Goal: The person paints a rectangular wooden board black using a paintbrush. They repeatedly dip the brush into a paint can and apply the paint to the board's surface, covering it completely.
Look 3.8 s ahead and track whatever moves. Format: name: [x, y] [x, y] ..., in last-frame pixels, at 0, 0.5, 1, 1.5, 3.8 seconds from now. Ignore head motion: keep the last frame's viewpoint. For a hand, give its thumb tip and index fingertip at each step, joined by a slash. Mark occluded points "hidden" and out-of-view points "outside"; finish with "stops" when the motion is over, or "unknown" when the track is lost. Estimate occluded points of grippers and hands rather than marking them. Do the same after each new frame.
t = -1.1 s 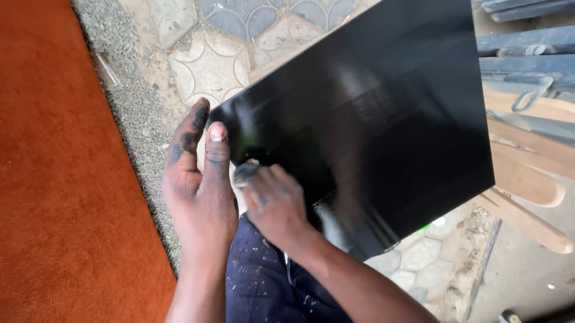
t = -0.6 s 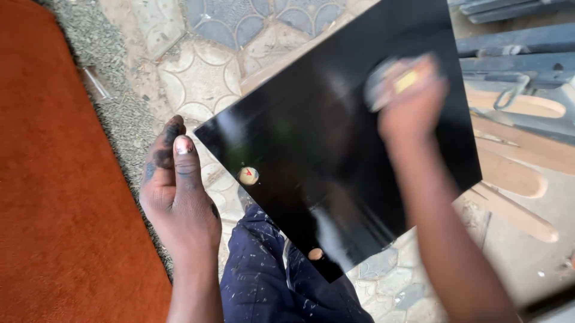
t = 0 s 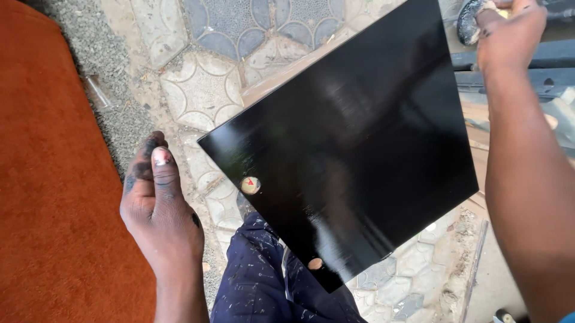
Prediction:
paint-stained sponge pad: [478, 19] [298, 117] [350, 68] [293, 130] [368, 15]
left hand: [162, 151]/[162, 135] [135, 147]/[155, 130] [110, 168]/[134, 146] [173, 195]/[180, 167] [161, 194]/[177, 188]
right hand: [469, 20]/[482, 14] [302, 112]/[302, 116] [349, 59]/[358, 56] [288, 129]/[299, 113] outside/[368, 1]

